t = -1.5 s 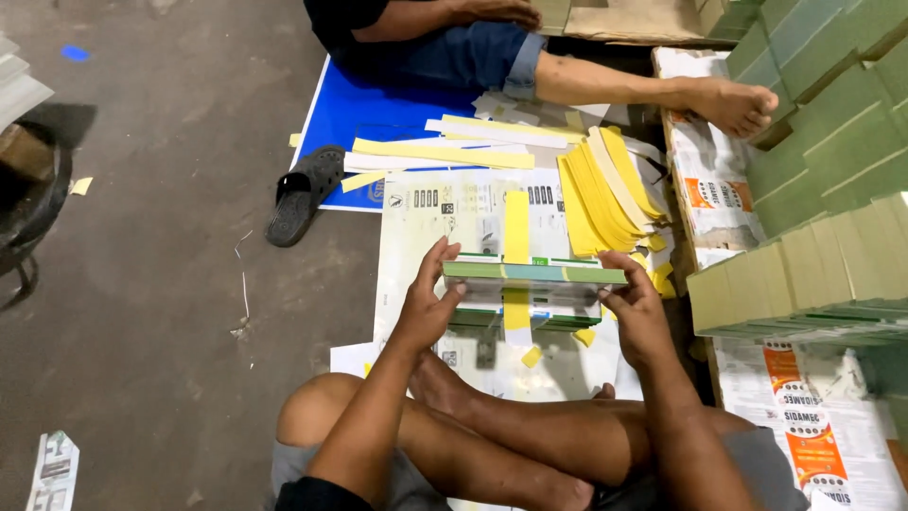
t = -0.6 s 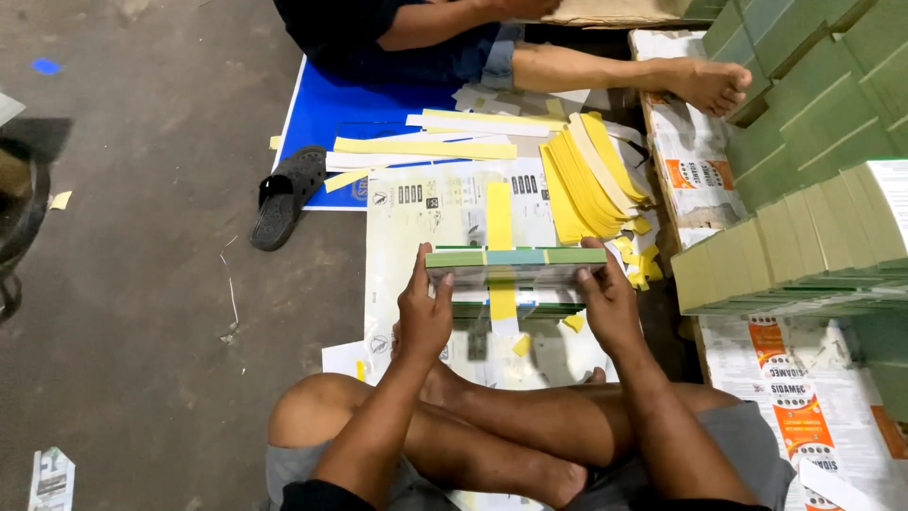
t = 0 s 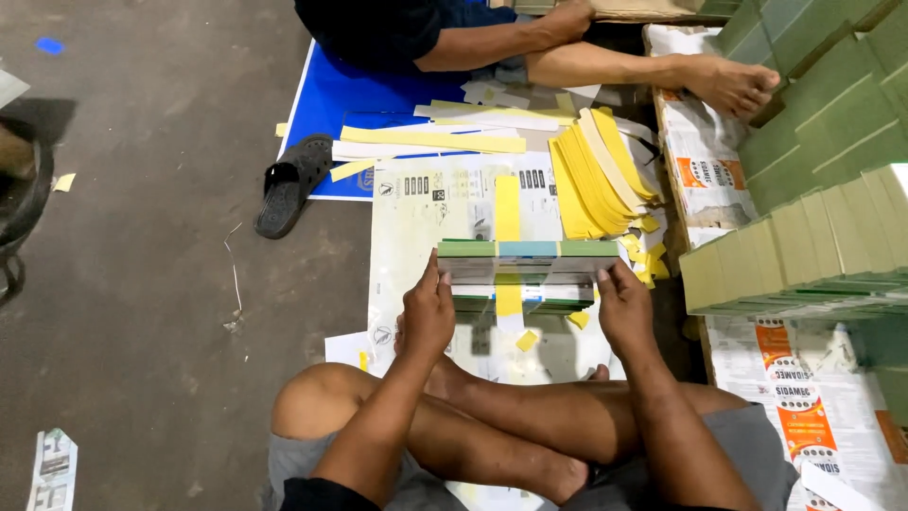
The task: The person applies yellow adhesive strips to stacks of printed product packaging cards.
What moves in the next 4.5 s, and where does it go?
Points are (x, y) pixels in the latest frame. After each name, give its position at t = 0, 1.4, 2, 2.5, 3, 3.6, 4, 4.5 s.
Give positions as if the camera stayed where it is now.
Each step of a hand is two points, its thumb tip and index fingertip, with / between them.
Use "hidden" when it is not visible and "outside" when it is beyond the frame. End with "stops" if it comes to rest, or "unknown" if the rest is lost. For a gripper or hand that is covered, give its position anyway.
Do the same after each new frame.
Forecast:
yellow and white adhesive strip: (508, 234) (508, 234) (508, 234) (508, 234) (501, 204) (488, 257) (494, 261) (498, 269)
left hand: (447, 277)/(434, 248) (447, 267)/(441, 270) (448, 272)/(437, 269) (501, 301)/(495, 282) (501, 303)/(495, 283) (498, 301)/(492, 282) (496, 302)/(490, 281) (477, 310)/(497, 284)
right hand: (596, 273)/(600, 268) (597, 270)/(598, 267) (591, 272)/(598, 269) (591, 252)/(602, 244) (510, 193)/(530, 165) (512, 292)/(505, 282) (518, 301)/(508, 290) (514, 325)/(512, 309)

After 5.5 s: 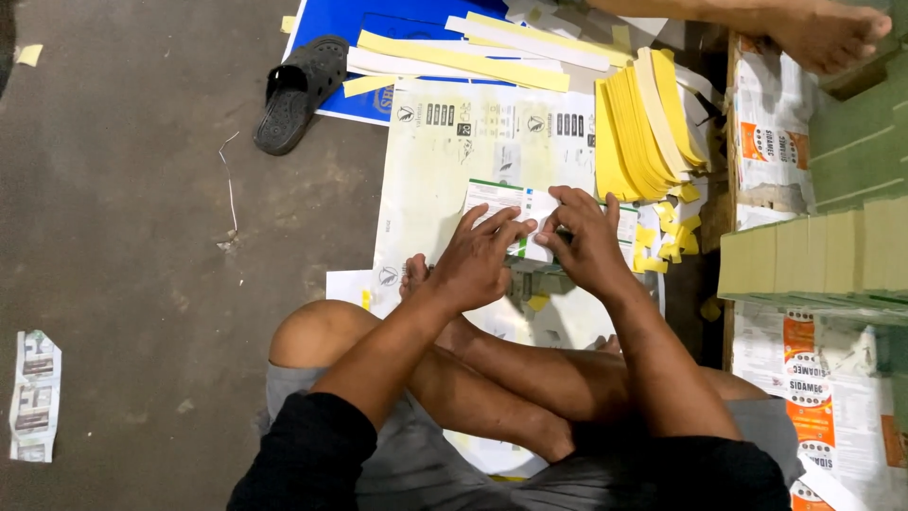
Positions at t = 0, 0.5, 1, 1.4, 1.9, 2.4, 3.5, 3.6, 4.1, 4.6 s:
yellow and white adhesive strip: hidden hidden hidden hidden hidden (655, 141) (527, 179) (535, 179) (540, 203) (520, 196)
left hand: (498, 265)/(527, 228) (516, 281)/(545, 245) (462, 199)/(454, 180) (467, 192)/(461, 177) (470, 195)/(464, 180) (472, 201)/(467, 185) (527, 265)/(525, 268) (527, 267)/(526, 270) (524, 271)/(526, 269) (529, 277)/(530, 271)
right hand: (538, 242)/(550, 236) (565, 201)/(578, 180) (637, 208)/(642, 199) (608, 211)/(613, 191) (618, 193)/(619, 187) (649, 170)/(663, 177) (538, 273)/(544, 250) (537, 273)/(544, 249) (531, 275)/(542, 248) (534, 270)/(552, 263)

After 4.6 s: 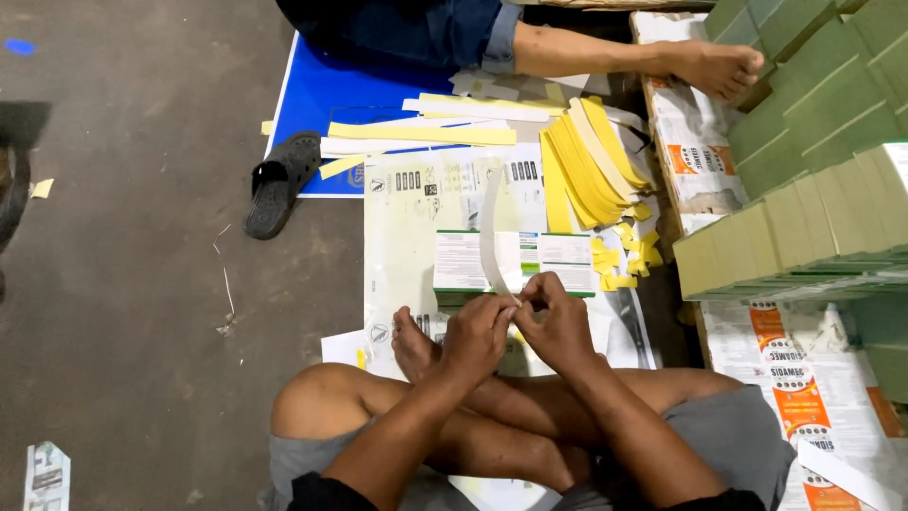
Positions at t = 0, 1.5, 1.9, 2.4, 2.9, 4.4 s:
yellow and white adhesive strip: (488, 238) (498, 231) (477, 235) (491, 232) (503, 246) (508, 248)
left hand: (510, 309)/(510, 303) (499, 308)/(498, 304) (499, 294)/(503, 304) (500, 298)/(504, 311) (500, 306)/(498, 324) (495, 304)/(497, 324)
right hand: (514, 302)/(529, 293) (510, 302)/(509, 293) (509, 307)/(509, 294) (637, 242)/(624, 242) (520, 293)/(517, 273) (520, 293)/(522, 273)

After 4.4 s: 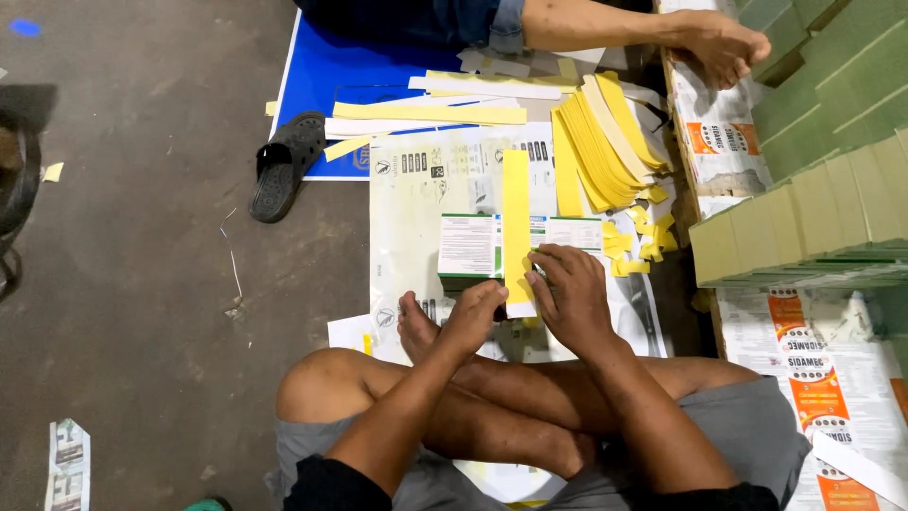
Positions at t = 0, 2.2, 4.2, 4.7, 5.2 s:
stack of green and white printed cards: hidden outside hidden hidden (832, 233)
yellow and white adhesive strip: (518, 231) (524, 212) stops
right hand: (530, 277)/(531, 257) outside unknown

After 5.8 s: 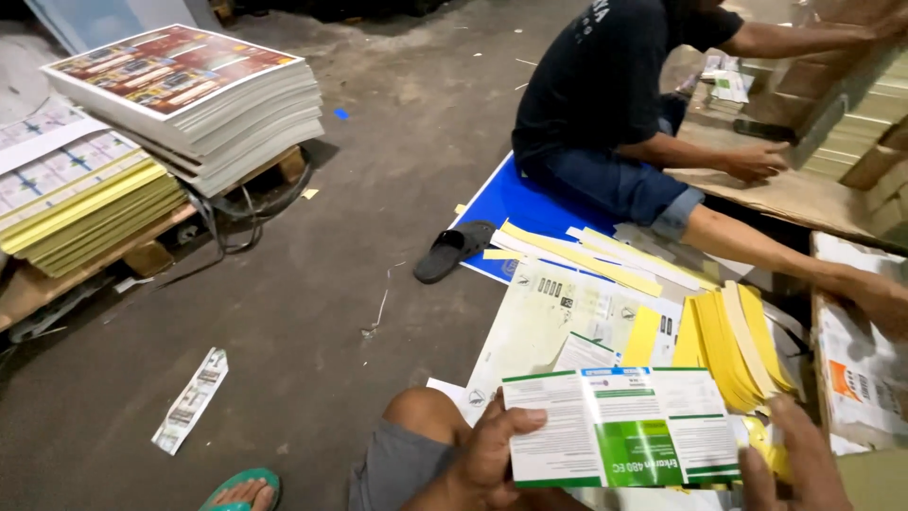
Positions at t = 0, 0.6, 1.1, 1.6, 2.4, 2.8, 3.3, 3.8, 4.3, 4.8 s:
stack of green and white printed cards: (621, 426) (663, 397) (650, 381) (649, 392) (652, 385) (662, 386) (648, 387) stops
left hand: (541, 416)/(562, 382) (598, 364)/(605, 343) (586, 369)/(584, 327) (576, 362)/(573, 322) (564, 366)/(564, 340) (569, 362)/(571, 349) (572, 365)/(565, 365) (568, 366)/(561, 367) (571, 370)/(560, 365) (616, 409)/(621, 393)
right hand: (727, 459)/(748, 405) (754, 443)/(759, 410) (718, 435)/(747, 398) (717, 433)/(740, 401) (723, 434)/(725, 419) (735, 444)/(744, 447) (731, 442)/(728, 435) (724, 440)/(725, 436) (717, 437)/(725, 436) (723, 426)/(736, 422)

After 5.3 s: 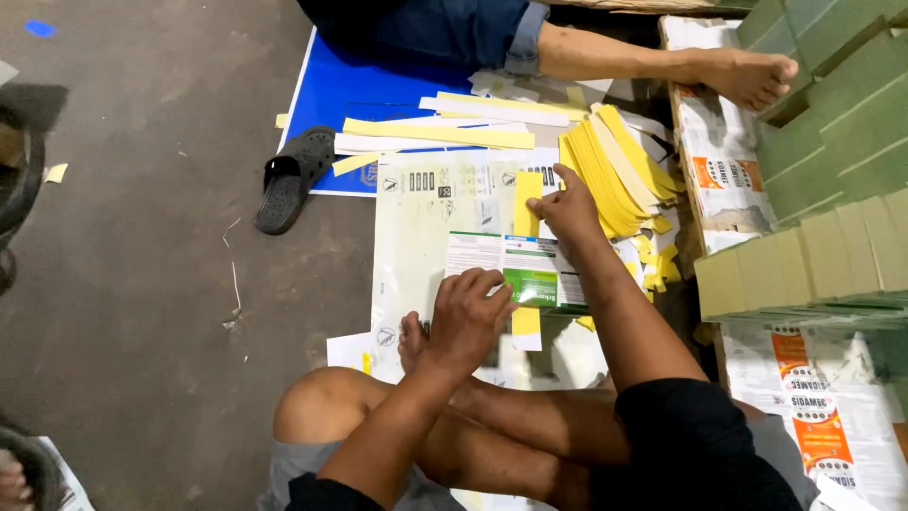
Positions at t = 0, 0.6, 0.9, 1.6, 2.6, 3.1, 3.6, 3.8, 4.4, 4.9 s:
stack of green and white printed cards: (525, 270) (523, 270) (523, 272) (523, 266) (531, 275) (527, 274) (528, 272) (527, 270) (531, 273) (545, 275)
yellow and white adhesive strip: (526, 213) (527, 213) (527, 212) (523, 262) (529, 275) (529, 277) (528, 274) (528, 271) stops
left hand: (509, 306)/(506, 289) (510, 307)/(506, 290) (511, 308)/(505, 291) (509, 306)/(503, 292) (504, 309)/(516, 287) (500, 307)/(517, 291) (495, 304)/(514, 270) (494, 304)/(511, 269) (512, 301)/(519, 275) (472, 257)/(466, 234)
right hand: (527, 205)/(555, 169) (529, 201)/(530, 195) (528, 201)/(531, 196) (533, 294)/(528, 277) (533, 357)/(533, 321) (529, 291)/(543, 287) (526, 288)/(538, 285) (523, 289)/(538, 252) (610, 216)/(611, 204) (585, 267)/(582, 242)

